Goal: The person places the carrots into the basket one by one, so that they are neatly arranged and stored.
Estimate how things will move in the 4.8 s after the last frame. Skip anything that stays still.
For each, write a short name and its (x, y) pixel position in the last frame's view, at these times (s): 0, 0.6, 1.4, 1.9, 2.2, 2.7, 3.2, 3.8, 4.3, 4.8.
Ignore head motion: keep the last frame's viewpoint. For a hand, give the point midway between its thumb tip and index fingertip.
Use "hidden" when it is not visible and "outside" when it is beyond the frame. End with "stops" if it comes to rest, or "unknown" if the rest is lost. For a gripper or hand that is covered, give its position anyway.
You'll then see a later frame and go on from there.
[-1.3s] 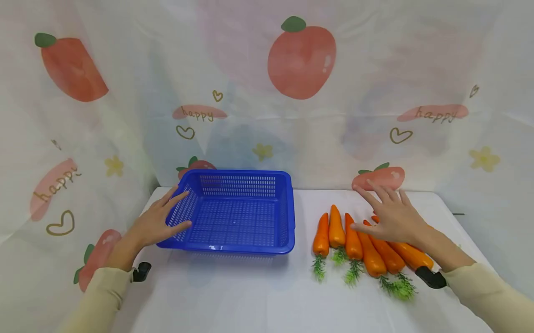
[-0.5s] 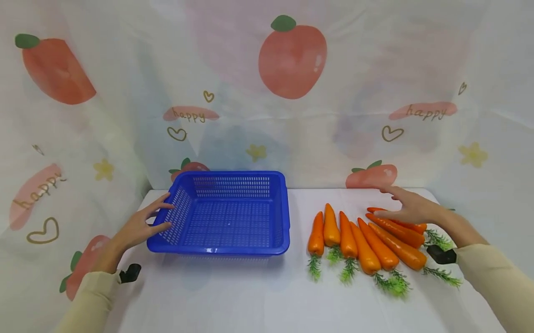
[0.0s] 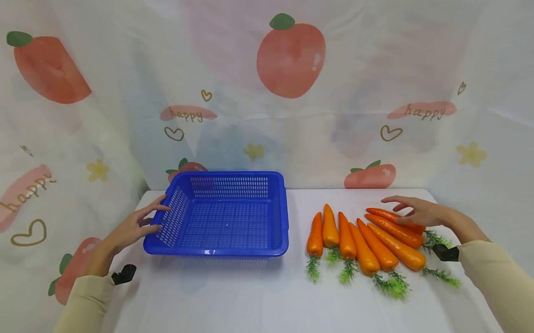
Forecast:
orange carrot with green leaves: (397, 219) (397, 219) (399, 216) (402, 198) (399, 185) (386, 179) (341, 171) (282, 173) (237, 184) (206, 202)
right hand: (395, 212) (397, 218) (396, 213) (398, 194) (398, 180) (384, 173) (342, 167) (283, 168) (238, 178) (210, 194)

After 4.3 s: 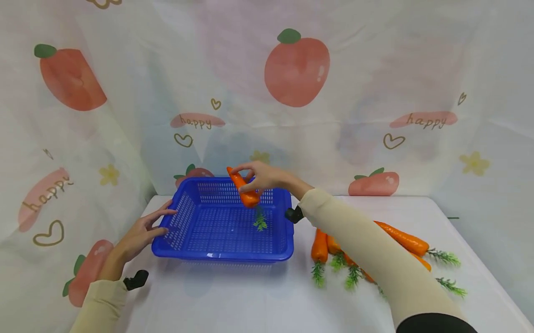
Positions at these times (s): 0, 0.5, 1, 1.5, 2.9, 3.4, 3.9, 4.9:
orange carrot with green leaves: (244, 188) (213, 206) (202, 217) (201, 221) stops
right hand: (245, 183) (216, 198) (207, 209) (206, 213) (214, 206) (236, 202) (271, 197) (368, 201)

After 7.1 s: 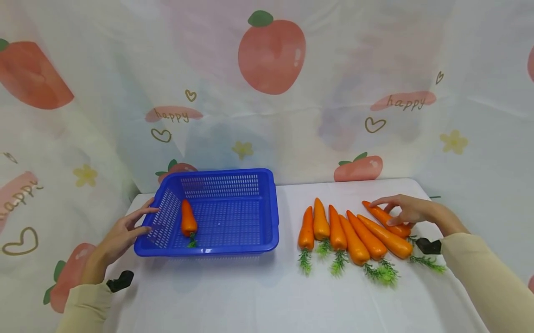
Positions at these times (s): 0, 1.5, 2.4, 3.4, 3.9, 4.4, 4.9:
orange carrot with green leaves: (388, 219) (383, 175) (349, 159) (265, 164) (231, 181) (209, 202) (200, 214)
right hand: (385, 216) (386, 169) (351, 152) (267, 158) (232, 175) (213, 196) (203, 207)

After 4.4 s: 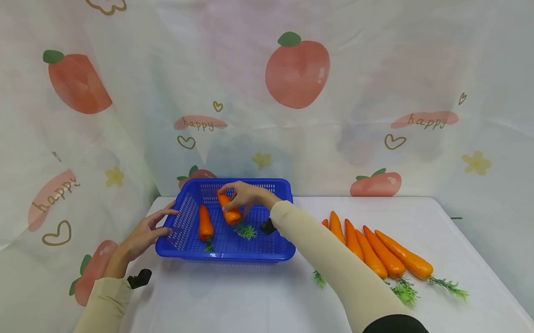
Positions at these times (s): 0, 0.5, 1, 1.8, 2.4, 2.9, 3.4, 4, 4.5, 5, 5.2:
orange carrot with green leaves: (229, 207) (218, 218) (209, 224) stops
right hand: (231, 202) (221, 213) (215, 219) (215, 218) (218, 215) (228, 209) (249, 195) (303, 190) (346, 198) (380, 209) (388, 215)

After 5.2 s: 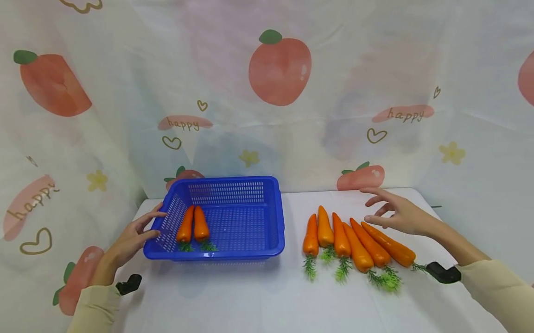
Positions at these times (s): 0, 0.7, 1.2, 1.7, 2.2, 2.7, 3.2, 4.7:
light orange carrot with green leaves: (390, 244) (390, 244) (390, 244) (389, 244) (389, 245) (387, 240) (386, 223) (359, 186)
right hand: (372, 207) (388, 232) (390, 238) (389, 239) (388, 241) (385, 236) (384, 219) (359, 182)

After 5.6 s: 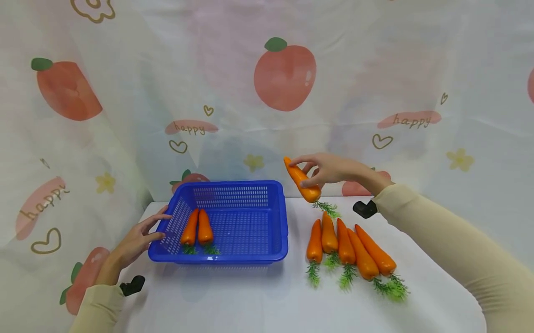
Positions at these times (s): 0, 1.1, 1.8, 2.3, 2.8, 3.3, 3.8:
light orange carrot with green leaves: (303, 180) (229, 203) (220, 219) (215, 225) stops
right hand: (304, 177) (231, 198) (222, 214) (218, 219) stops

